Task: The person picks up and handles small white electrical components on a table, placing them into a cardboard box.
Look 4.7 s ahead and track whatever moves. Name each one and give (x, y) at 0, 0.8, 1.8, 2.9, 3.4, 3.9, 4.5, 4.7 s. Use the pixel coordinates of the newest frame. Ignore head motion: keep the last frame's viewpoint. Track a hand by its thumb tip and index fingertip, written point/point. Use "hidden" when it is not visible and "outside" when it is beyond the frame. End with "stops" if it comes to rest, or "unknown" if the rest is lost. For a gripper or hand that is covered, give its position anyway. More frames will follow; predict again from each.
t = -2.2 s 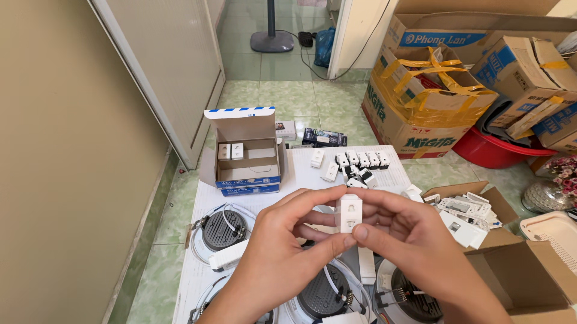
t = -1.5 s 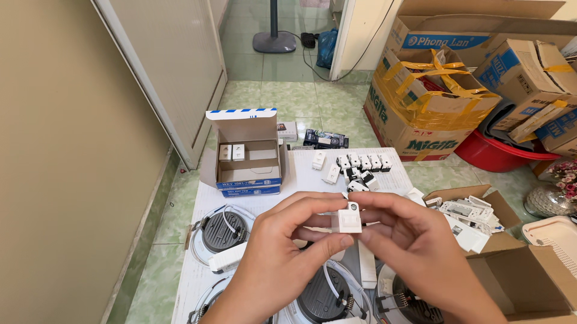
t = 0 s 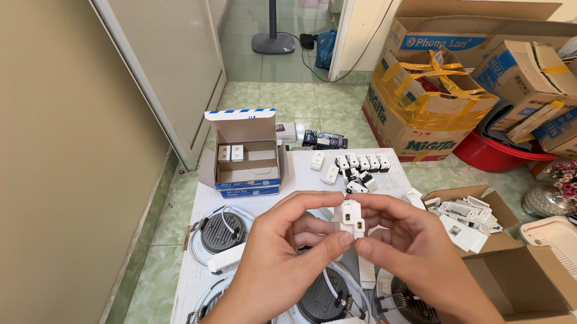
left hand: (350, 238)/(343, 201) (355, 238)/(344, 197) (355, 245)/(354, 203) (349, 245)/(349, 202) (352, 246)/(344, 202) (345, 243)/(335, 202) (336, 229)/(329, 207) (337, 229)/(331, 216)
right hand: (356, 241)/(348, 199) (355, 238)/(350, 205) (358, 235)/(347, 208) (348, 248)/(349, 201) (344, 243)/(348, 201) (343, 242)/(351, 198) (336, 246)/(347, 204) (337, 246)/(349, 205)

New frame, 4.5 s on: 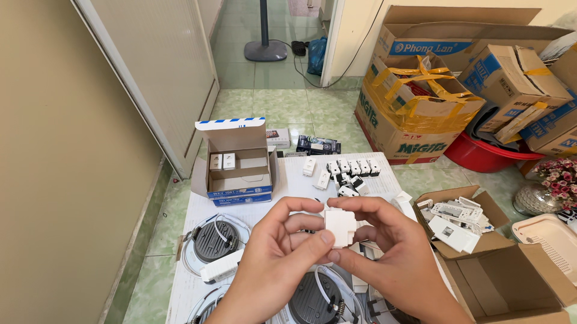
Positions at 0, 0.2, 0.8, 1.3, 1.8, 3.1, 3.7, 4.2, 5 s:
white socket module: (340, 227) (341, 227) (338, 226) (336, 226) (334, 226) (335, 227) (342, 225) (339, 227) (273, 209)
left hand: (327, 234)/(320, 212) (328, 234)/(322, 221) (332, 239)/(324, 207) (329, 237)/(323, 211) (340, 248)/(324, 212) (327, 236)/(326, 208) (324, 230)/(328, 219) (332, 238)/(329, 221) (266, 221)/(263, 205)
right hand: (328, 251)/(338, 209) (328, 251)/(339, 210) (331, 245)/(334, 205) (328, 249)/(333, 206) (331, 244)/(330, 205) (327, 250)/(336, 205) (334, 245)/(342, 204) (330, 246)/(339, 202) (292, 227)/(281, 188)

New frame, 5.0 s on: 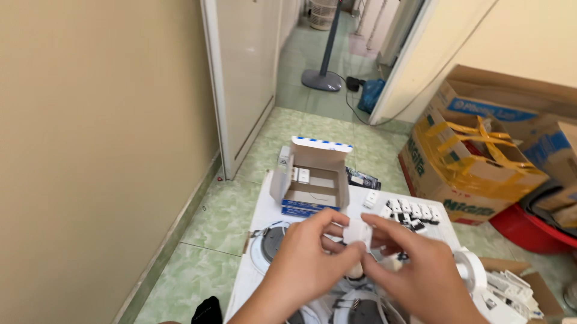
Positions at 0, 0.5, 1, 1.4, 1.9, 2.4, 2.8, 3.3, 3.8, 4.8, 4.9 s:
white socket module: (358, 233) (314, 174) (311, 178) stops
white socket module: (385, 212) (385, 212) (385, 212) (385, 212) (378, 216) (400, 261) (423, 265) (437, 264) (422, 261) (423, 265) (424, 265)
left hand: (359, 242)/(350, 227) (280, 195)/(279, 201) (286, 203)/(279, 203) (284, 199)/(281, 209) (305, 193)/(279, 220) (394, 262)/(397, 248) (426, 286)/(406, 241) (440, 281)/(434, 242) (422, 278)/(418, 242) (420, 280)/(418, 247) (427, 284)/(418, 246)
right hand: (366, 254)/(363, 216) (317, 183)/(325, 179) (319, 180)/(313, 183) (372, 167)/(362, 168) (377, 227)/(384, 209) (402, 281)/(402, 253) (423, 285)/(423, 241) (434, 287)/(436, 240) (428, 288)/(420, 240) (421, 285)/(419, 245) (422, 286)/(421, 247)

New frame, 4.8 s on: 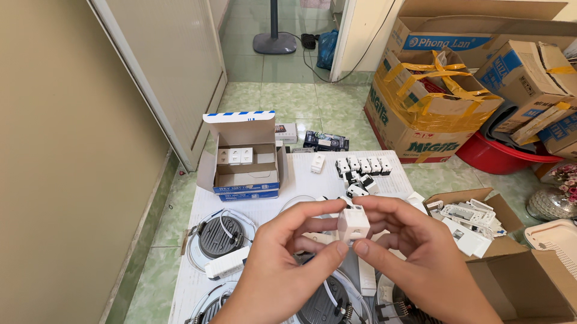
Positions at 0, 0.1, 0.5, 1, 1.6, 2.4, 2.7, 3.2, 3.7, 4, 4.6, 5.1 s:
left hand: (346, 243)/(343, 206) (351, 246)/(343, 205) (350, 247)/(349, 214) (351, 251)/(352, 220) (352, 249)/(344, 209) (353, 248)/(345, 202) (356, 252)/(346, 208) (352, 251)/(344, 211) (358, 255)/(352, 217) (356, 252)/(346, 207) (355, 258)/(349, 209) (359, 257)/(345, 209)
right hand: (356, 245)/(351, 202) (356, 246)/(354, 204) (359, 248)/(354, 205) (360, 245)/(350, 216) (352, 253)/(352, 208) (359, 247)/(353, 214) (357, 250)/(354, 212) (372, 242)/(350, 216) (364, 244)/(352, 215) (358, 249)/(352, 214) (352, 253)/(352, 206) (352, 252)/(352, 207)

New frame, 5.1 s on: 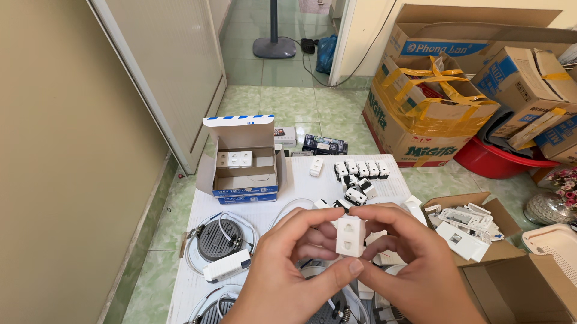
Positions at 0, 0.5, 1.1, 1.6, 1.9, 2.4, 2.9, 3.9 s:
left hand: (357, 261)/(343, 214) (346, 253)/(337, 217) (338, 238)/(335, 224) (348, 253)/(334, 220) (344, 249)/(334, 220) (354, 257)/(335, 220) (340, 246)/(331, 216) (333, 236)/(338, 215)

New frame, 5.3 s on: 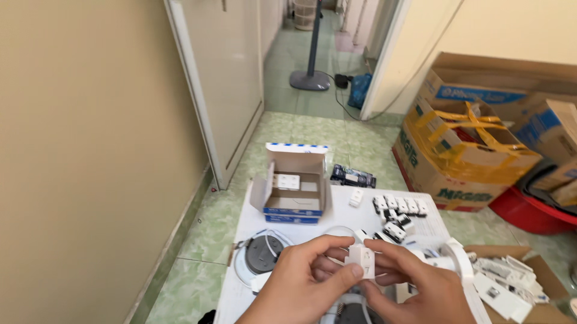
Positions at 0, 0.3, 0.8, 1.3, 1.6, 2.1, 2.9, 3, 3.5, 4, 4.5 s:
white socket module: (361, 262) (306, 215) (275, 195) (270, 200) stops
white socket module: (356, 198) (356, 198) (356, 198) (356, 198) (356, 198) (354, 199) (377, 259) (386, 258) (395, 262) (401, 266) (401, 265)
left hand: (355, 265)/(355, 243) (274, 208)/(262, 202) (263, 205)/(264, 199) (262, 206)/(264, 199) (273, 208)/(259, 227) (284, 221)/(285, 224) (379, 278)/(370, 233) (386, 280)/(378, 233) (399, 283)/(390, 238) (401, 286)/(398, 240) (406, 287)/(399, 248)
right hand: (362, 281)/(365, 240) (308, 231)/(307, 202) (278, 205)/(276, 187) (288, 193)/(278, 178) (345, 189)/(347, 173) (353, 208)/(350, 189) (386, 283)/(385, 237) (397, 280)/(393, 237) (404, 284)/(396, 243) (406, 286)/(398, 246) (401, 288)/(402, 246)

